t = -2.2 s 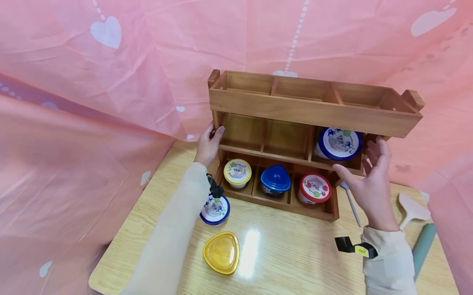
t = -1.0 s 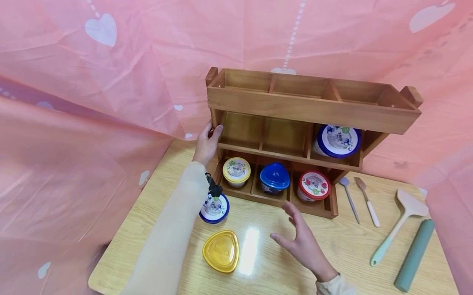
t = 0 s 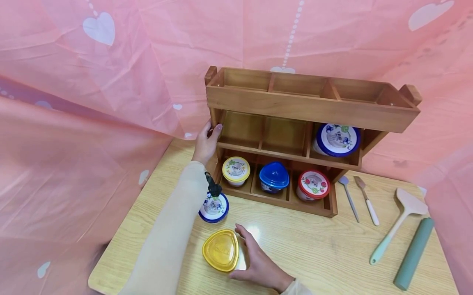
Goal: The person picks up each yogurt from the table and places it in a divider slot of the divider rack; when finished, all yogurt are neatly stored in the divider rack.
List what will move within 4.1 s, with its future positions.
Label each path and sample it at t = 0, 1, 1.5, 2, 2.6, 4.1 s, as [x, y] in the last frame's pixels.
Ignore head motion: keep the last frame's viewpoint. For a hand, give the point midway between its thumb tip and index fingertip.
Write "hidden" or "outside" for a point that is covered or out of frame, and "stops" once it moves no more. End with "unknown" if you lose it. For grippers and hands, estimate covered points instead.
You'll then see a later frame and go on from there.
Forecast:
yogurt cup with triangular yellow lid: [221, 250] [221, 250] [241, 234] [260, 225] [275, 200] [290, 141]
right hand: [239, 248] [232, 248] [251, 235] [271, 225] [288, 202] [302, 144]

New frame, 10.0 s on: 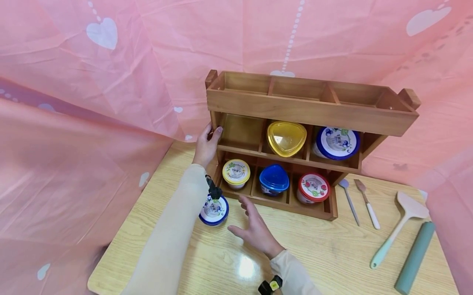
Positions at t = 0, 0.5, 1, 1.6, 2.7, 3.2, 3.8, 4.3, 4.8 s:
round yogurt cup with blue-rimmed lid: [214, 210] [214, 210] [214, 210] [214, 210] [224, 211] [237, 215] [245, 213] [245, 197] [245, 178]
right hand: [241, 210] [235, 210] [229, 211] [225, 210] [235, 212] [248, 217] [255, 214] [258, 198] [258, 181]

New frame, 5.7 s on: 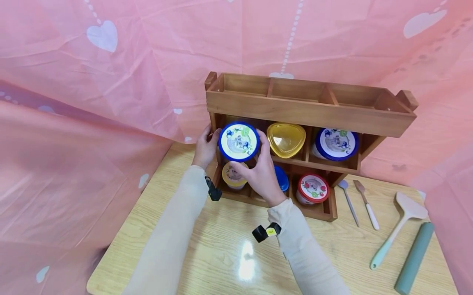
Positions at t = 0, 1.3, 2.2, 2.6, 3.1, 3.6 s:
round yogurt cup with blue-rimmed lid: [239, 142] [237, 132] stops
right hand: [251, 145] [249, 133] [252, 149] [256, 168] [263, 182] [273, 188]

